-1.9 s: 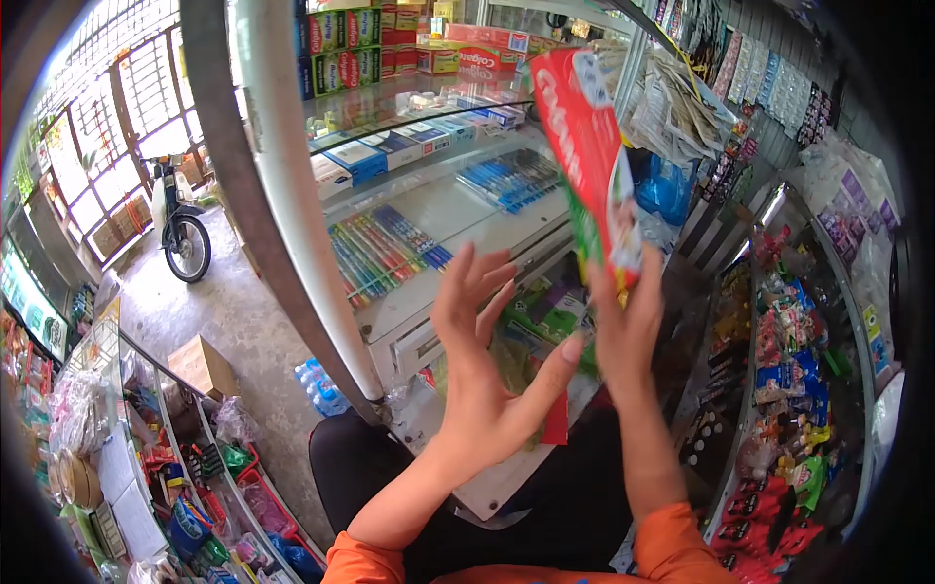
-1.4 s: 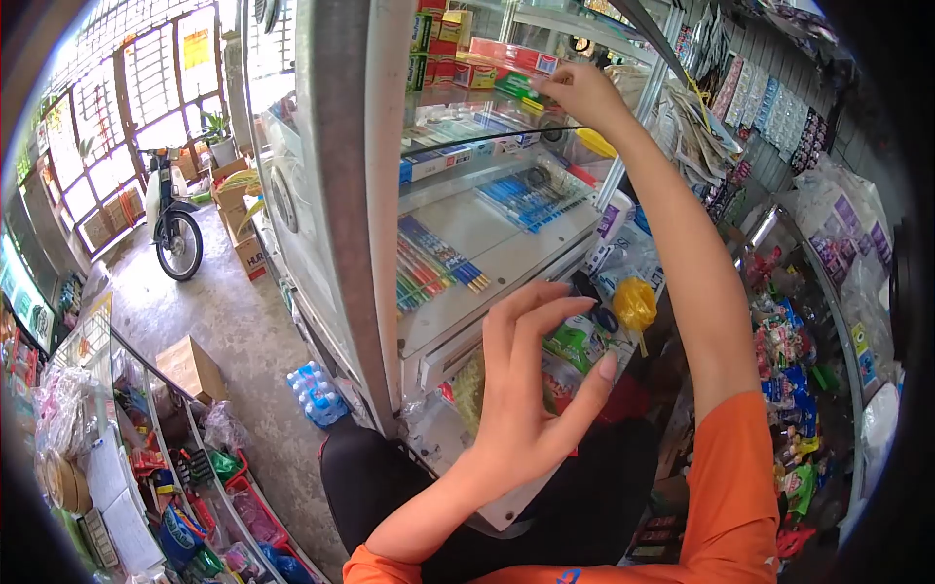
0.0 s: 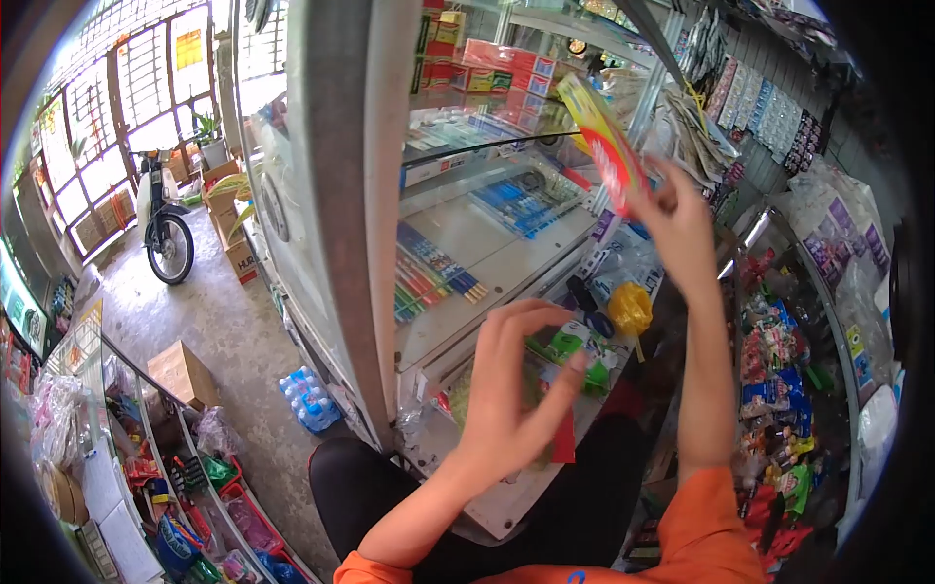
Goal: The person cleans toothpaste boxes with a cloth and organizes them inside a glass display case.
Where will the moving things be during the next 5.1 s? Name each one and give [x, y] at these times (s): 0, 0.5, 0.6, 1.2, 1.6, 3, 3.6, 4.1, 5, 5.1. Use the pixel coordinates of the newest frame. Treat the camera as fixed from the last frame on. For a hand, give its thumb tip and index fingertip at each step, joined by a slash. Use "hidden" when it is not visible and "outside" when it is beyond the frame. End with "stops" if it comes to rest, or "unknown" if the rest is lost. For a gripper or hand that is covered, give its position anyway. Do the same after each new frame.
yellow and red Colgate Vitamin C box: [603, 143] [521, 326] [521, 323] [580, 351] [491, 305] [566, 329] [569, 324] [619, 371] [552, 348] [611, 366]
olive green cloth: [465, 397] [536, 435] [522, 425] [606, 332] [527, 411] [603, 358] [601, 389] [687, 348] [571, 484] [654, 372]
left hand: [584, 368]/[569, 318] [554, 322]/[538, 305] [550, 322]/[534, 305] [581, 360]/[563, 306] [476, 314]/[487, 285] [560, 361]/[535, 311] [571, 353]/[547, 299] [635, 405]/[600, 319] [547, 338]/[524, 280] [610, 361]/[594, 291]
right hand: [631, 193]/[645, 170] [543, 440]/[569, 388] [537, 439]/[556, 406] [610, 392]/[636, 292] [496, 501]/[518, 400] [572, 415]/[598, 332] [573, 462]/[596, 361] [697, 397]/[649, 326] [594, 496]/[595, 382] [653, 416]/[616, 330]

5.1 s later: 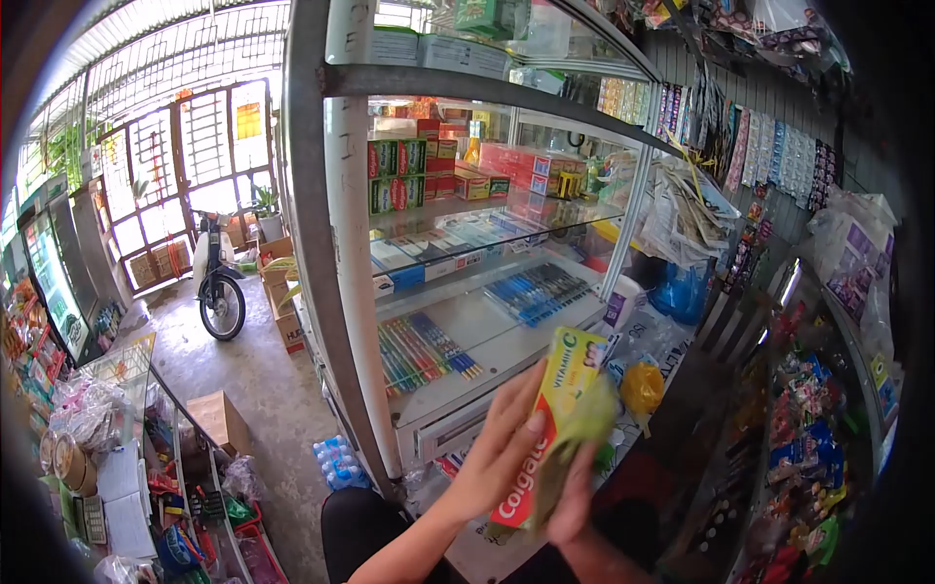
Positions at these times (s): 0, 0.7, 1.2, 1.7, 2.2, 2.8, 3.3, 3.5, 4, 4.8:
yellow and red Colgate Vitamin C box: [549, 426] [552, 432] [519, 418] [520, 424] [543, 435] [477, 441] [451, 453] [467, 463] [507, 418] [562, 339]
olive green cloth: [581, 431] [577, 428] [558, 469] [552, 430] [567, 443] [531, 509] [517, 528] [534, 525] [513, 503] [513, 503]
left hand: [541, 420]/[541, 365] [556, 440]/[543, 375] [528, 421]/[501, 360] [530, 447]/[536, 379] [536, 461]/[545, 397] [537, 479]/[502, 412] [508, 452]/[451, 405] [527, 471]/[492, 427] [511, 449]/[483, 377] [540, 387]/[548, 342]
right hand: [585, 470]/[570, 399] [580, 463]/[586, 399] [538, 491]/[543, 452] [587, 403]/[577, 360] [586, 387]/[577, 353] [563, 459]/[529, 444] [549, 488]/[518, 479] [561, 486]/[530, 473] [549, 427]/[578, 368] [595, 412]/[615, 377]

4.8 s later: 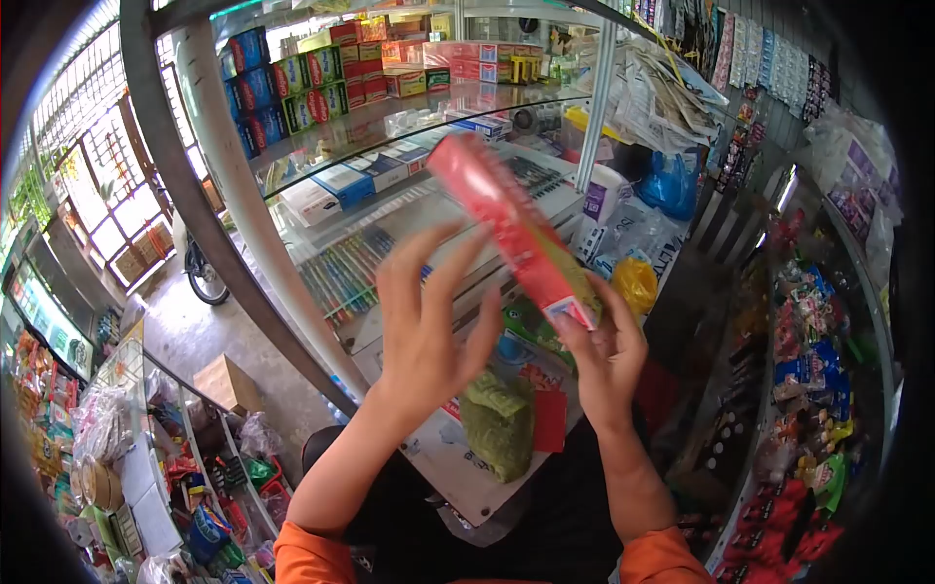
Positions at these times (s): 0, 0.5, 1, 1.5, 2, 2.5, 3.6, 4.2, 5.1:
red and green Colgate toothpaste box: [435, 79] [435, 79] [435, 79] [437, 82] [467, 106] [400, 100] [336, 118] stops
yellow and red Colgate Vitamin C box: [514, 231] [429, 61] [402, 61] stops
left hand: [485, 291]/[476, 232] [472, 367]/[482, 333] [462, 368]/[469, 331] [461, 363]/[470, 327] [465, 361]/[473, 328] [482, 314]/[488, 276] [473, 319]/[481, 294] [460, 314]/[458, 274] [474, 327]/[477, 287]
right hand: [565, 318]/[588, 273] [456, 59]/[473, 51] [454, 25]/[463, 30] [439, 79]/[447, 70] [569, 94]/[562, 79] [484, 82]/[460, 70] [411, 91]/[398, 78] [510, 68]/[527, 41] [497, 72]/[525, 52]

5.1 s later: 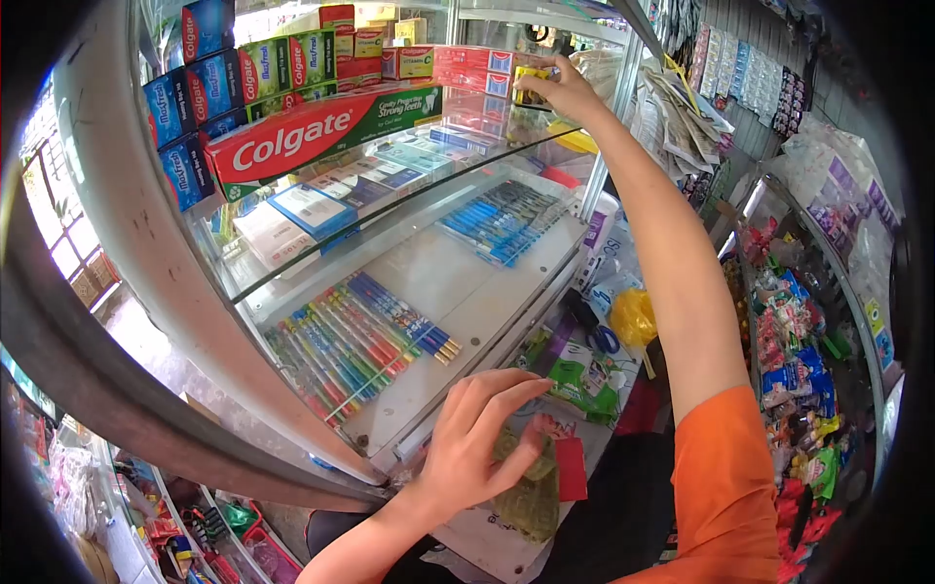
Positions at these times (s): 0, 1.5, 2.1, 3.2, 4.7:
pair of large yellow batteries: [532, 85] [400, 282] stops
right hand: [511, 85]/[536, 64] [555, 114]/[557, 106] [610, 139]/[604, 125] [542, 106]/[548, 93] [356, 300]/[355, 230]

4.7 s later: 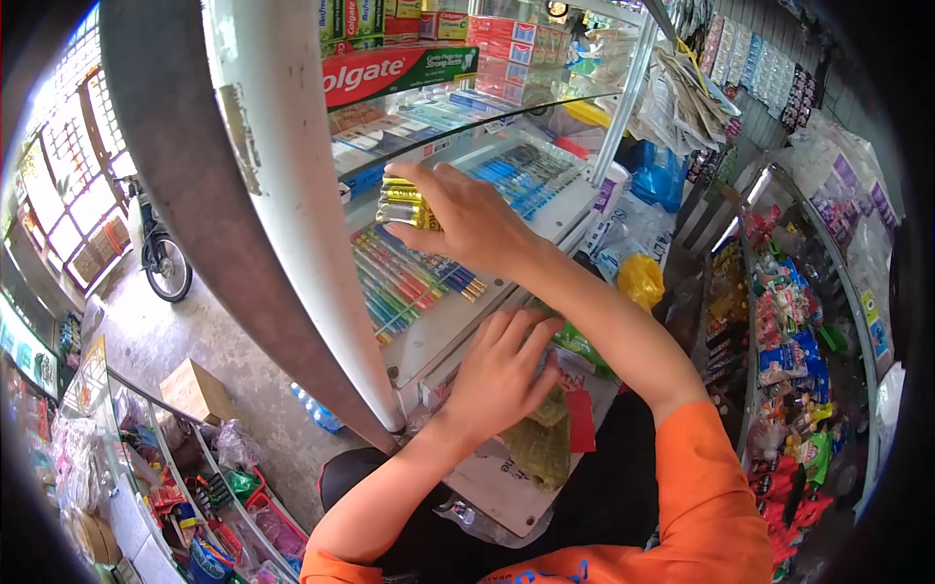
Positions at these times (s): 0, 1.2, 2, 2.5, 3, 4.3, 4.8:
olive green cloth: [538, 441] [538, 441] [538, 441] [538, 441] [538, 441] [575, 361] [570, 318]
yellow pack of small batteries: [408, 203] [476, 197] stops
shrink-wrapped Colgate toothpaste multipack: [503, 29] [503, 29] [508, 36] hidden hidden [482, 481] [517, 428]
left hand: [549, 357]/[557, 325] [555, 367]/[572, 326] [557, 372]/[577, 337] unknown
right hand: [394, 232]/[396, 168] [554, 58]/[557, 57] [515, 44]/[550, 25] unknown

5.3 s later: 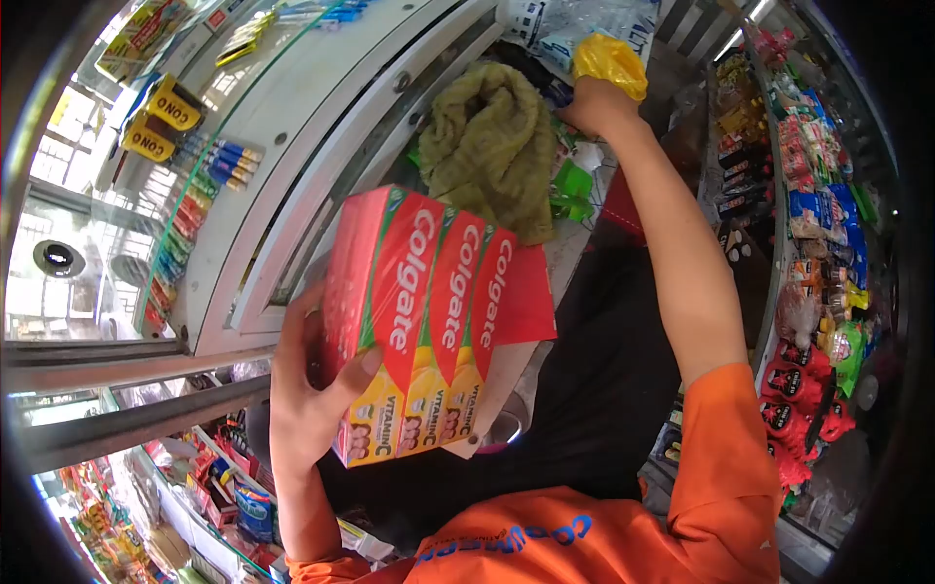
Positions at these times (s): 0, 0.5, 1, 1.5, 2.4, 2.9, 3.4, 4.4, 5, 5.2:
shrink-wrapped Colgate toothpaste multipack: [416, 324] [426, 319] [438, 319] [432, 323] [432, 323] [432, 323] [423, 319] [422, 323] [429, 326] [430, 324]
blue-handled scissors: [557, 96] [562, 107] [579, 83] [636, 2] [318, 370] [437, 360] [443, 341] [452, 310] [476, 255] [482, 236]
left hand: [376, 360]/[334, 286] [392, 380]/[337, 297] [389, 367]/[350, 313] [300, 308]/[265, 253] [295, 430]/[253, 392] [299, 361]/[295, 332] [332, 345]/[325, 313] [334, 345]/[333, 319] [344, 344]/[338, 317] [345, 345]/[339, 318]
right hand: [552, 114]/[580, 120] [559, 111]/[597, 122] [587, 76]/[589, 93] [684, 22]/[682, 13] [258, 166]/[245, 133] [393, 168]/[394, 144] [451, 146]/[423, 169] [498, 113]/[450, 137] [543, 66]/[495, 80] [545, 52]/[498, 70]

